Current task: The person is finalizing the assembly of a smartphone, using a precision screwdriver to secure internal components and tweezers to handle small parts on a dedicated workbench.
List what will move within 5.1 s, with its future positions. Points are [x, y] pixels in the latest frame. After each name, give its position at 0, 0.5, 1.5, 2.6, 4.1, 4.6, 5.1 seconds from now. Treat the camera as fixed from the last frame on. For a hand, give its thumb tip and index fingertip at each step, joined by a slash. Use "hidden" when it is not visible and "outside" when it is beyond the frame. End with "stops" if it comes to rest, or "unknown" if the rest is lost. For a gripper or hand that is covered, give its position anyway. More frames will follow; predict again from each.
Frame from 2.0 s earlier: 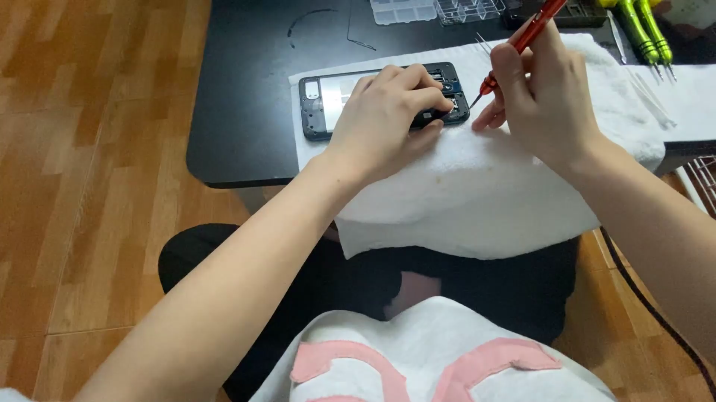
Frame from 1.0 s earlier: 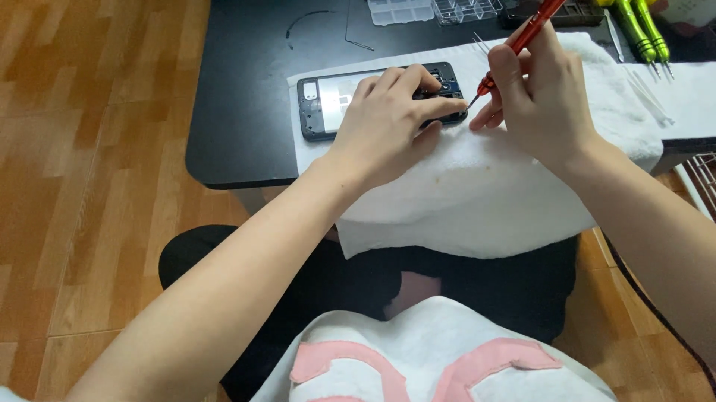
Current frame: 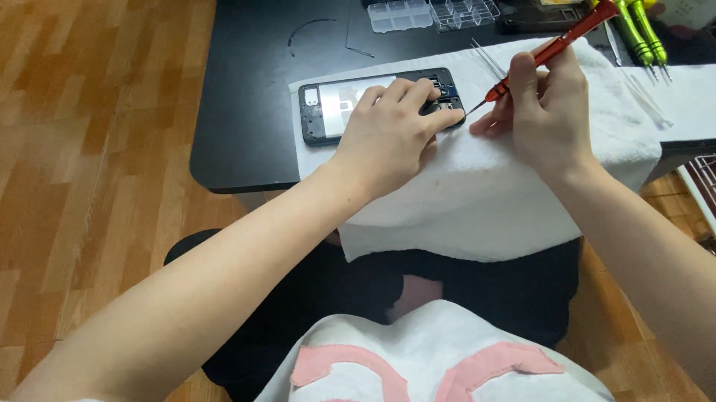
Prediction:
red precision screwdriver: [541, 57] [541, 58] [525, 48] [515, 44] [489, 27] stops
left hand: [433, 135]/[456, 116] [433, 137]/[456, 115] [430, 130]/[450, 111] [429, 126]/[451, 113] [386, 123]/[380, 84] stops
right hand: [517, 55]/[520, 71] [515, 58]/[516, 70] [496, 58]/[503, 72] [488, 57]/[491, 67] [475, 42]/outside [464, 47]/outside [470, 49]/outside

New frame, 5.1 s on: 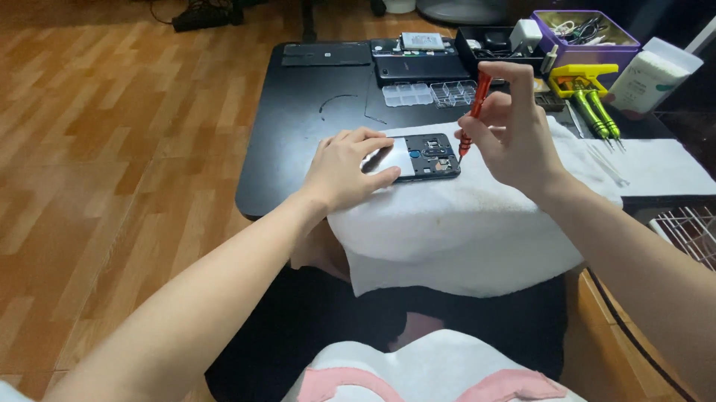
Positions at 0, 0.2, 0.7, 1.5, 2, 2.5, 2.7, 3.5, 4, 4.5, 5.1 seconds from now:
right hand: [463, 120]/[482, 73] [452, 117]/[487, 69] [460, 118]/[477, 72] [466, 132]/[466, 74] [467, 122]/[500, 72] [467, 128]/[489, 71] [462, 126]/[486, 66] [464, 123]/[482, 71] [462, 119]/[496, 69] [463, 127]/[471, 75] [445, 122]/[481, 77]

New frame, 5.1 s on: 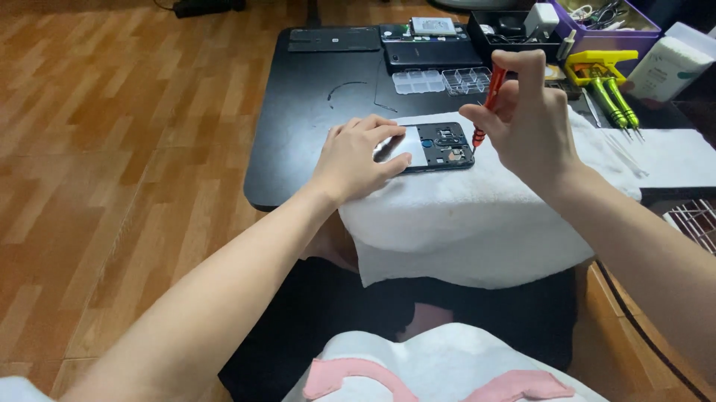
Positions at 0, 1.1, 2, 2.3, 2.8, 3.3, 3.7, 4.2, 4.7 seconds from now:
red precision screwdriver: [489, 105] [492, 101] [493, 102] [489, 101] [550, 83] [486, 65] [482, 65] [476, 73] [481, 72]
left hand: [408, 155]/[405, 133] [407, 155]/[404, 132] [407, 155]/[404, 133] [406, 155]/[403, 134] [414, 130]/[409, 121] [434, 131]/[432, 126] [439, 131]/[433, 125] [437, 132]/[432, 126] [421, 123]/[430, 116]
right hand: [461, 110]/[501, 62] [473, 105]/[508, 60] [494, 116]/[504, 56] [481, 119]/[504, 38] [545, 69]/[542, 73] [496, 47]/[497, 68] [489, 50]/[487, 69] [480, 58]/[481, 82] [491, 59]/[491, 86]

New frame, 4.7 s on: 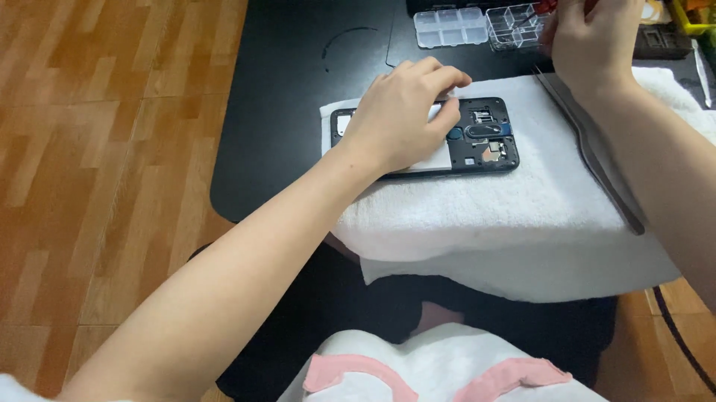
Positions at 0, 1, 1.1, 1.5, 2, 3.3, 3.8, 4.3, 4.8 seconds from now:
red precision screwdriver: [547, 6] [562, 55] [562, 59] [590, 91] [575, 101] [561, 104] [587, 100] [628, 84] [627, 85]
left hand: [452, 100]/[466, 85] [431, 118]/[433, 98] [437, 115]/[438, 95] [472, 169]/[475, 148] [473, 170]/[472, 159] [478, 172]/[491, 134] [467, 150]/[471, 114] [464, 70]/[448, 51] [467, 73]/[453, 47]
right hand: outside/[558, 29] [573, 25]/[558, 38] [574, 31]/[551, 57] [566, 79]/[548, 108] [558, 83]/[548, 109] [541, 89]/[535, 117] [567, 86]/[550, 109] [597, 74]/[582, 67] [587, 76]/[586, 71]

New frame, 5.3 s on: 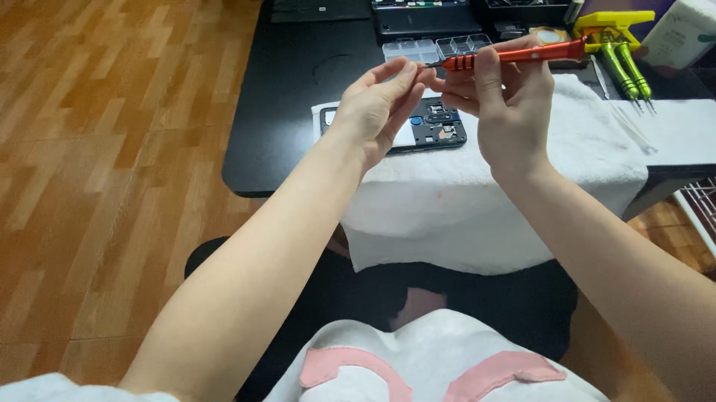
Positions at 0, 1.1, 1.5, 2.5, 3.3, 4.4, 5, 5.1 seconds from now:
red precision screwdriver: [509, 56] [362, 80] [340, 84] [344, 84] [331, 68] [330, 65] [460, 70] [466, 75]
left hand: [414, 69]/[406, 60] [312, 163]/[312, 103] [312, 157]/[312, 100] [313, 158]/[308, 97] [312, 157]/[304, 94] [312, 157]/[306, 95] [375, 155]/[379, 104] [388, 163]/[400, 132]
right hand: [482, 50]/[481, 59] [344, 91]/[352, 95] [328, 97]/[334, 103] [333, 92]/[341, 99] [320, 84]/[329, 88] [318, 81]/[329, 83] [446, 84]/[451, 91] [453, 85]/[457, 91]

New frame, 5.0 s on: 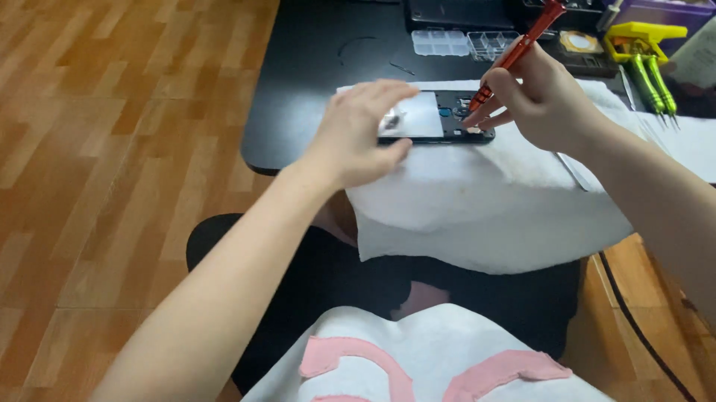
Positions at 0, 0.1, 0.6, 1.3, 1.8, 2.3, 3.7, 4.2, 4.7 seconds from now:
red precision screwdriver: [508, 61] [513, 67] [524, 70] [524, 70] [523, 71] [521, 77] [506, 64] stops
left hand: [408, 141]/[418, 89] [420, 151]/[434, 121] [434, 152]/[443, 136] [436, 151]/[443, 135] [434, 150]/[442, 136] [435, 148]/[443, 136] [437, 151]/[445, 134] [410, 137]/[407, 84] [406, 139]/[396, 78]
right hand: [491, 75]/[494, 82] [499, 76]/[500, 83] [505, 80]/[508, 87] [505, 79]/[508, 82] [505, 79]/[505, 90] [508, 76]/[504, 90] [505, 71]/[524, 4] [484, 72]/[518, 7] [481, 71]/[521, 7]

